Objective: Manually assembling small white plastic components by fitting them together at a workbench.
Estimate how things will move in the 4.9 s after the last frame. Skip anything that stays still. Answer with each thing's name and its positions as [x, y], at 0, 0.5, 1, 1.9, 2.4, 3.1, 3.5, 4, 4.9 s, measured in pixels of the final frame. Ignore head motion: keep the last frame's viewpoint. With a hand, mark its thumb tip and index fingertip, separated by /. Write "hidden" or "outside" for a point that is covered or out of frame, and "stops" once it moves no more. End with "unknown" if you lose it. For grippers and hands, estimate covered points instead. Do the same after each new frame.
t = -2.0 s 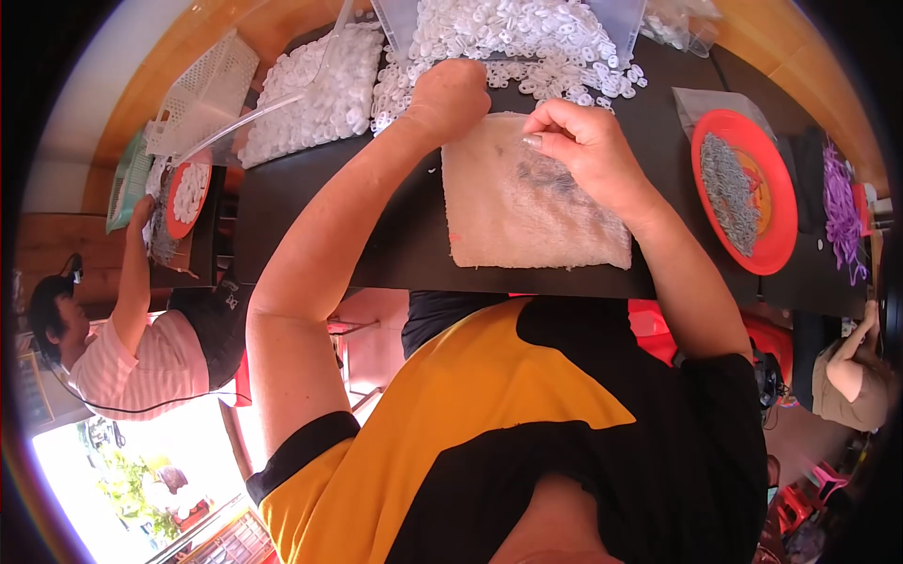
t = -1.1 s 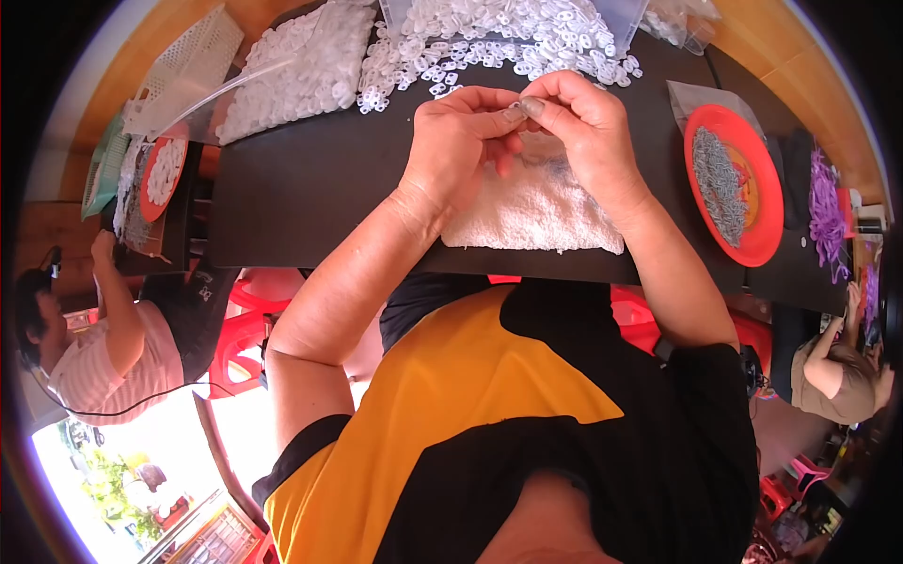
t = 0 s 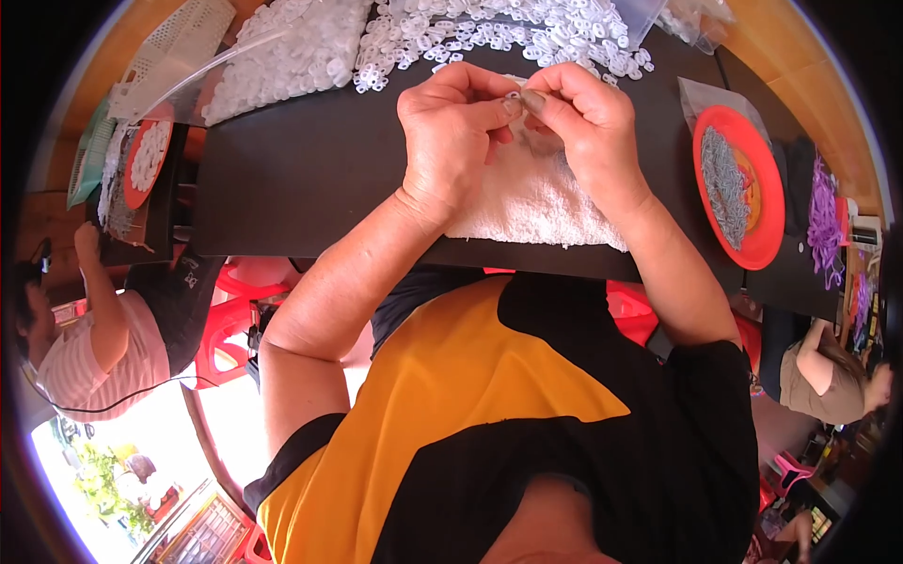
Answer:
white plastic clip half: [514, 97] [523, 90] [527, 103] [502, 82] [493, 74] [496, 76] [498, 79] [514, 85] [529, 103]
white plastic clip half: hidden hidden hidden hidden [529, 103] hidden hidden [525, 69] [532, 89]
left hand: [514, 100]/[512, 92] [520, 95]/[520, 95] [528, 104]/[521, 107] [496, 81]/[499, 89] [482, 73]/[490, 82] [485, 76]/[493, 84] [489, 78]/[494, 86] [505, 83]/[505, 85] [540, 113]/[526, 75]
right hand: [530, 99]/[529, 99] [540, 93]/[536, 92] [541, 98]/[536, 104] [541, 55]/[533, 46] [571, 84]/[558, 81] [539, 101]/[538, 95] [561, 108]/[554, 103] [540, 69]/[527, 67] [551, 81]/[539, 82]

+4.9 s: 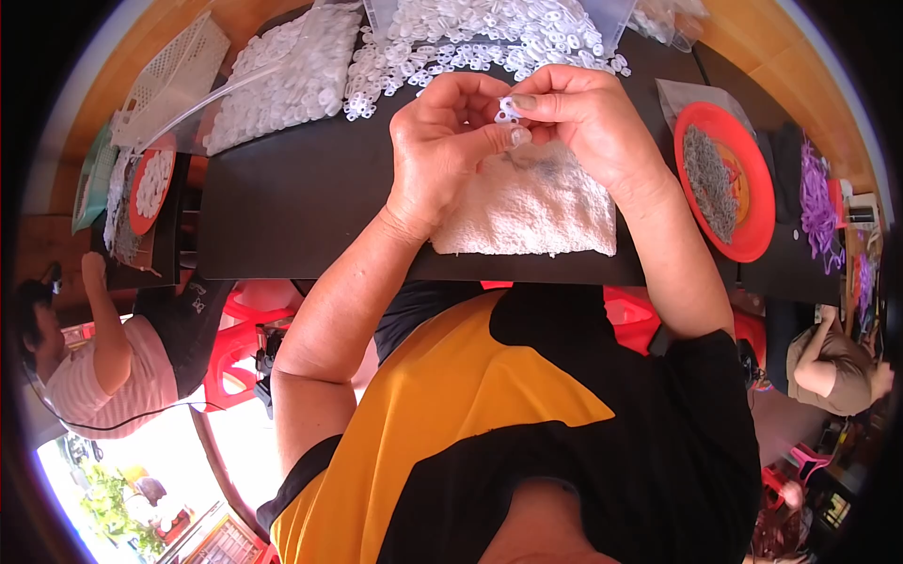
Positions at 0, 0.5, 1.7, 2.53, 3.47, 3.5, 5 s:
white plastic clip half: [506, 120] [511, 129] [510, 142] [501, 142] [489, 109] [487, 109] [496, 111]
white plastic clip half: [508, 106] [507, 115] [506, 131] [498, 133] hidden hidden [507, 131]
left hand: [518, 128]/[503, 93] [522, 139]/[510, 104] [536, 156]/[507, 124] [534, 158]/[509, 131] [487, 109]/[491, 115] [484, 108]/[489, 114] [497, 115]/[496, 119]
right hand: [525, 96]/[515, 98] [517, 103]/[519, 123] [518, 116]/[519, 134] [512, 122]/[512, 137] [516, 102]/[512, 106] [520, 99]/[515, 104] [518, 113]/[513, 115]

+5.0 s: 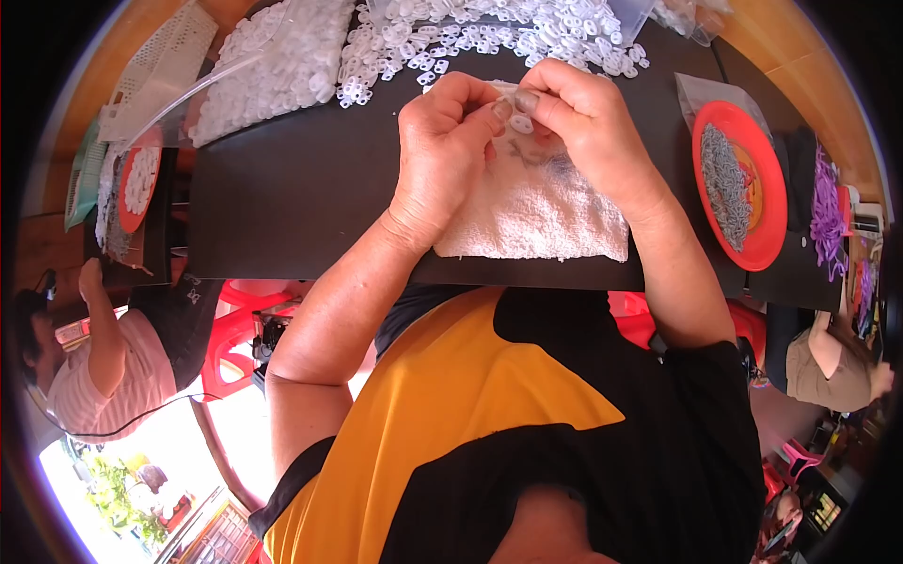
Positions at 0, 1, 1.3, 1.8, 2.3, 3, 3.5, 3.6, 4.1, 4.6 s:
white plastic clip half: [505, 100] [487, 85] [490, 85] [494, 87] [498, 92] [499, 95] [500, 94] [500, 94] [507, 93] [518, 110]
white plastic clip half: hidden [527, 45] [530, 60] [518, 74] [518, 77] [517, 87] [515, 81] [515, 80] [514, 80] [517, 95]
left hand: [506, 105]/[505, 108] [483, 89]/[485, 94] [486, 90]/[490, 96] [493, 89]/[492, 96] [497, 93]/[496, 98] [496, 99]/[496, 99] [493, 98]/[496, 97] [492, 98]/[495, 97] [503, 98]/[501, 94] [528, 122]/[516, 78]
right hand: [529, 103]/[523, 105] [532, 45]/[533, 35] [538, 59]/[532, 54] [533, 72]/[519, 65] [534, 75]/[521, 67] [534, 83]/[519, 78] [533, 79]/[517, 73] [532, 79]/[518, 73] [533, 80]/[516, 70] [541, 89]/[523, 69]

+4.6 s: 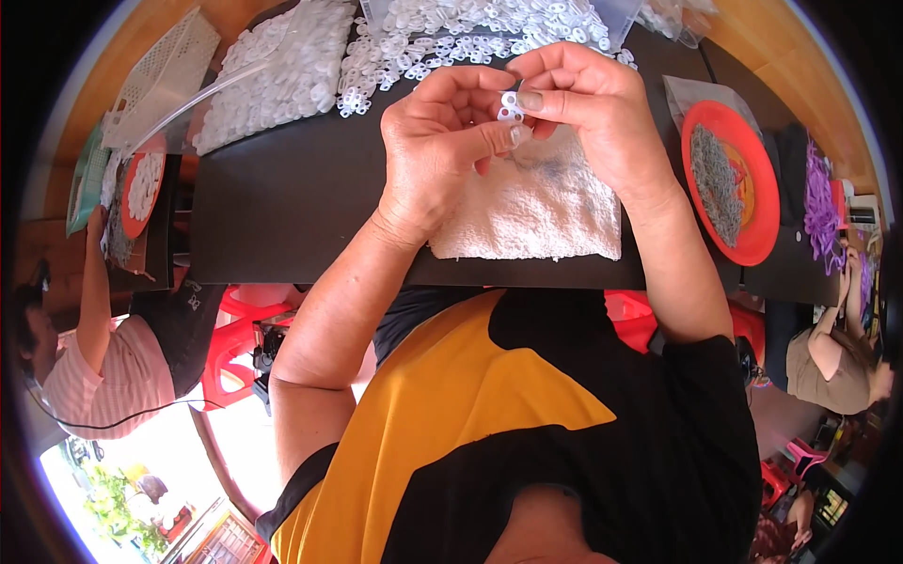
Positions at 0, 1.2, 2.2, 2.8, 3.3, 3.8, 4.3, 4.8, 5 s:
white plastic clip half: [511, 116] [512, 132] [522, 129] [520, 132] [518, 137] [506, 142] [504, 131] [504, 131] [470, 101]
white plastic clip half: [509, 102] [508, 121] [515, 115] [512, 121] [513, 128] [500, 134] [500, 122] [501, 125] [466, 95]
left hand: [520, 127]/[509, 85] [513, 134]/[505, 106] [532, 142]/[514, 101] [529, 151]/[516, 106] [539, 155]/[516, 116] [534, 159]/[511, 131] [530, 148]/[508, 120] [522, 144]/[510, 118] [473, 107]/[454, 77]
right hand: [532, 95]/[515, 77] [520, 113]/[519, 126] [531, 99]/[527, 120] [529, 105]/[525, 130] [529, 115]/[533, 140] [521, 123]/[521, 144] [521, 112]/[517, 135] [519, 113]/[519, 137] [537, 84]/[534, 92]

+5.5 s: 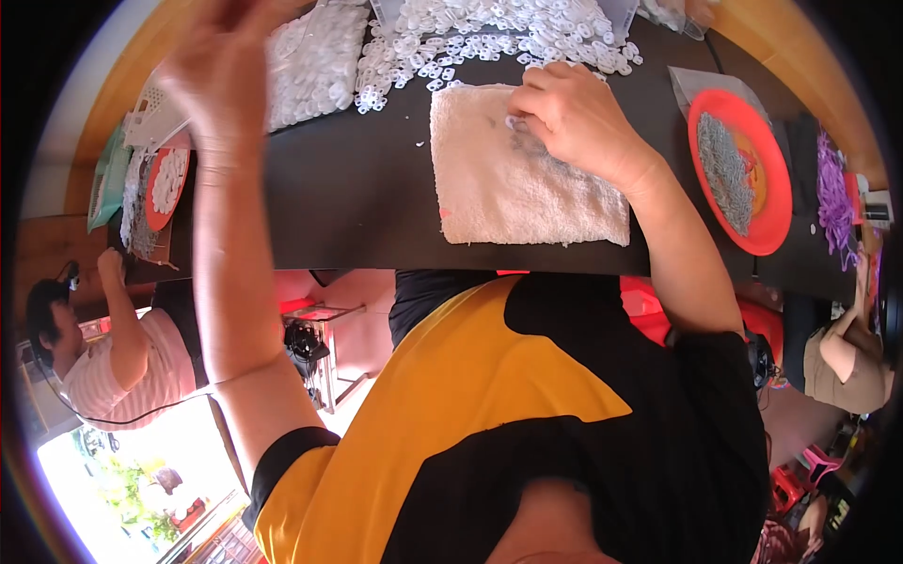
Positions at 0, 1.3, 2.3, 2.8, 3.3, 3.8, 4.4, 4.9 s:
left hand: outside [480, 129]/[472, 123] [459, 155]/[454, 153] [383, 52]/[413, 47] [379, 53]/[417, 42] [394, 38]/[427, 33] [414, 15]/[431, 22] [457, 24]/[478, 23]
right hand: [523, 116]/[525, 113] [531, 130]/[524, 134] [525, 144]/[522, 143] [457, 109]/[458, 92] [431, 128]/[431, 118] [432, 119]/[433, 113] [429, 105]/[432, 99] [479, 106]/[463, 99]

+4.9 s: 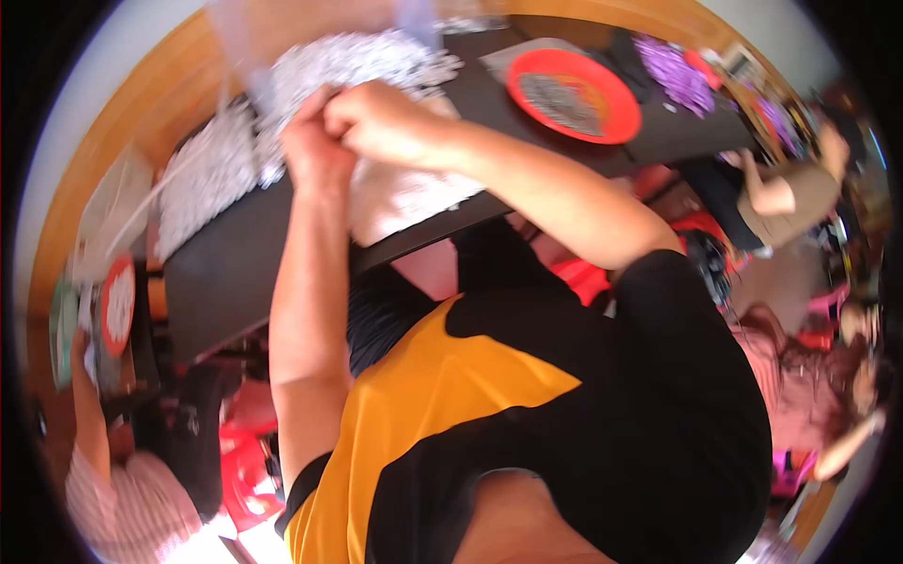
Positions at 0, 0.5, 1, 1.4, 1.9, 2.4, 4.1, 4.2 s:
white plastic clip half: hidden [328, 101] [350, 102] [357, 105] stops
left hand: [315, 96]/[329, 90] [325, 101]/[330, 99] [343, 104]/[348, 104] [353, 107]/[355, 110] [354, 107]/[356, 108] [357, 108]/[357, 107] stops
right hand: [346, 141]/[334, 141] [361, 96]/[360, 95] [362, 94]/[361, 96] [372, 97]/[369, 97] [376, 97]/[373, 96] [376, 98]/[373, 97] [369, 102]/[365, 106] [370, 102]/[365, 106]

